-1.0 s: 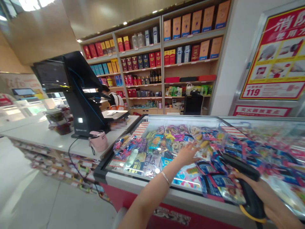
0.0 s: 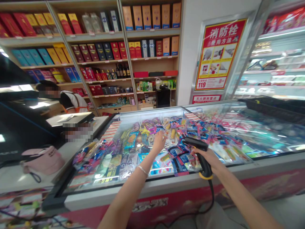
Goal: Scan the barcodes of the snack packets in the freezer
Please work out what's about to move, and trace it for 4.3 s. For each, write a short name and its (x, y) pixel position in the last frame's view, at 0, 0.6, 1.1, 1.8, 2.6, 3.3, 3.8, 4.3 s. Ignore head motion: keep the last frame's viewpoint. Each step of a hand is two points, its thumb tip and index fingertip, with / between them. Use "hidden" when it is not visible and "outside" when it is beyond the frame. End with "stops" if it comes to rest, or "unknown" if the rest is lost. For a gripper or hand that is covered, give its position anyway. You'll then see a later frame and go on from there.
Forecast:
black and yellow barcode scanner: (201, 155) (201, 158) (192, 155) (182, 152) (180, 154) (120, 153) (119, 156) hidden
clear packet with yellow snack: (173, 135) (167, 139) (162, 138) (155, 131) (155, 133) (84, 150) stops
left hand: (166, 136)/(165, 134) (170, 144)/(166, 145) (166, 142)/(165, 142) (159, 132)/(160, 132) (160, 133)/(161, 133) (86, 152)/(81, 146) (88, 155)/(83, 151) (86, 156)/(84, 151)
right hand: (191, 149)/(193, 150) (189, 151)/(191, 153) (181, 149)/(184, 153) (177, 153)/(178, 151) (174, 154)/(176, 153) (114, 151)/(115, 151) (112, 153)/(112, 155) unknown

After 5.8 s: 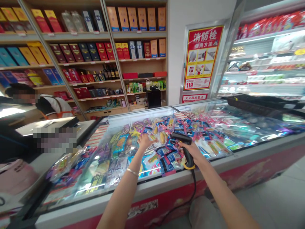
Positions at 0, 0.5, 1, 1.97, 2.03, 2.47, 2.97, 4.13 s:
black and yellow barcode scanner: (185, 148) (185, 149) (183, 147) (158, 157) (159, 158) (159, 159) (156, 162) (152, 164)
clear packet with yellow snack: (152, 137) (151, 136) (143, 134) (130, 140) stops
left hand: (157, 140)/(148, 135) (156, 137)/(152, 133) (148, 131)/(146, 127) (132, 137)/(131, 132) (133, 138)/(131, 132) (133, 138)/(132, 132) (131, 136)/(129, 133) (137, 141)/(127, 129)
right hand: (178, 142)/(179, 144) (176, 144)/(179, 145) (173, 142)/(176, 142) (151, 160)/(154, 158) (152, 160)/(154, 158) (153, 161)/(155, 159) (149, 164)/(152, 161) (144, 164)/(147, 166)

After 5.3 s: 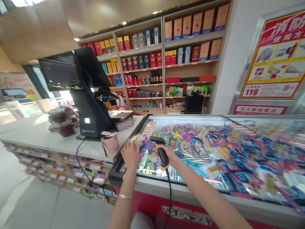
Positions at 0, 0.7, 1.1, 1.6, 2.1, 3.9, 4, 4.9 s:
black and yellow barcode scanner: (161, 151) (162, 152) (162, 152) (180, 151) (251, 163) (274, 178) (271, 176) (217, 163)
clear packet with yellow snack: hidden hidden hidden hidden hidden (222, 152) (217, 150) (181, 141)
left hand: (137, 144)/(134, 139) (136, 145)/(134, 140) (136, 145)/(133, 141) (140, 143)/(136, 139) (197, 134)/(193, 126) (227, 161)/(219, 155) (222, 154)/(214, 149) (183, 135)/(180, 135)
right hand: (158, 145)/(157, 146) (157, 147)/(157, 150) (157, 147)/(157, 151) (174, 146)/(174, 148) (236, 154)/(237, 156) (256, 168)/(259, 170) (254, 166)/(257, 168) (206, 158)/(208, 159)

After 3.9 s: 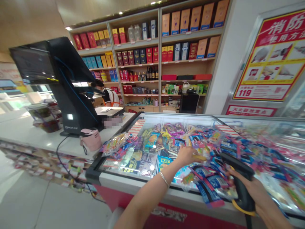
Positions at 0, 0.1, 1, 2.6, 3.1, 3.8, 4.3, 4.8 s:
black and yellow barcode scanner: (240, 181) (238, 179) (190, 165) (176, 171) (197, 165) (191, 155) (189, 154) (181, 159)
clear packet with yellow snack: (201, 153) (196, 151) (164, 140) (167, 147) (167, 149) (165, 148) (166, 144) (161, 142)
left hand: (204, 162)/(198, 156) (200, 155)/(194, 150) (165, 135)/(163, 135) (172, 141)/(169, 149) (173, 148)/(173, 147) (166, 154)/(171, 148) (164, 141)/(164, 137) (164, 137)/(162, 135)
right hand: (226, 171)/(229, 172) (225, 168)/(227, 170) (180, 160)/(183, 161) (172, 162)/(174, 166) (189, 163)/(191, 159) (194, 162)/(192, 149) (193, 162)/(192, 150) (184, 165)/(184, 156)

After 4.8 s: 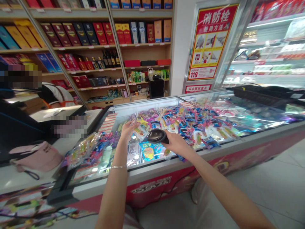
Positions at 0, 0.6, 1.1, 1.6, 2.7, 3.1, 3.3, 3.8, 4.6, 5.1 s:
black and yellow barcode scanner: (159, 137) (158, 137) (151, 135) (115, 140) (122, 137) (175, 123) (191, 129) (189, 131) (184, 131) (158, 136)
clear packet with yellow snack: (139, 130) (139, 130) (118, 129) (85, 145) (87, 145) (83, 150) stops
blue and pink snack packet: hidden hidden hidden hidden hidden hidden hidden (154, 121) (151, 123) (132, 127)
left hand: (140, 124)/(137, 123) (141, 124)/(138, 123) (117, 121)/(114, 122) (80, 147)/(78, 146) (90, 147)/(76, 143) (143, 119)/(138, 110) (160, 125)/(157, 115) (157, 129)/(156, 122) (153, 126)/(150, 119) (135, 128)/(133, 124)
right hand: (163, 142)/(162, 135) (162, 142)/(162, 136) (143, 135)/(146, 135) (108, 139)/(110, 139) (116, 136)/(118, 137) (168, 121)/(169, 121) (184, 125)/(184, 125) (185, 126)/(185, 128) (178, 127)/(179, 128) (152, 135)/(153, 134)

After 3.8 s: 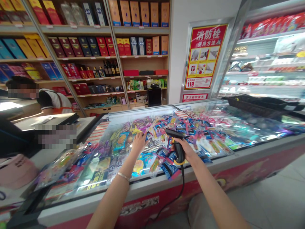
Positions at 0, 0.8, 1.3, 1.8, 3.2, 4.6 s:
black and yellow barcode scanner: (177, 144) (170, 144) (143, 149) (136, 149) (105, 149) (140, 141)
blue and pink snack packet: (143, 132) (140, 133) (120, 138) (120, 141) (64, 151) (54, 165)
left hand: (148, 140)/(147, 132) (142, 137)/(140, 130) (122, 139)/(121, 134) (120, 138)/(120, 136) (61, 152)/(54, 146) (88, 145)/(78, 135)
right hand: (174, 138)/(173, 140) (165, 140)/(166, 141) (136, 148)/(139, 147) (133, 151)/(136, 148) (97, 148)/(100, 147) (134, 137)/(137, 138)

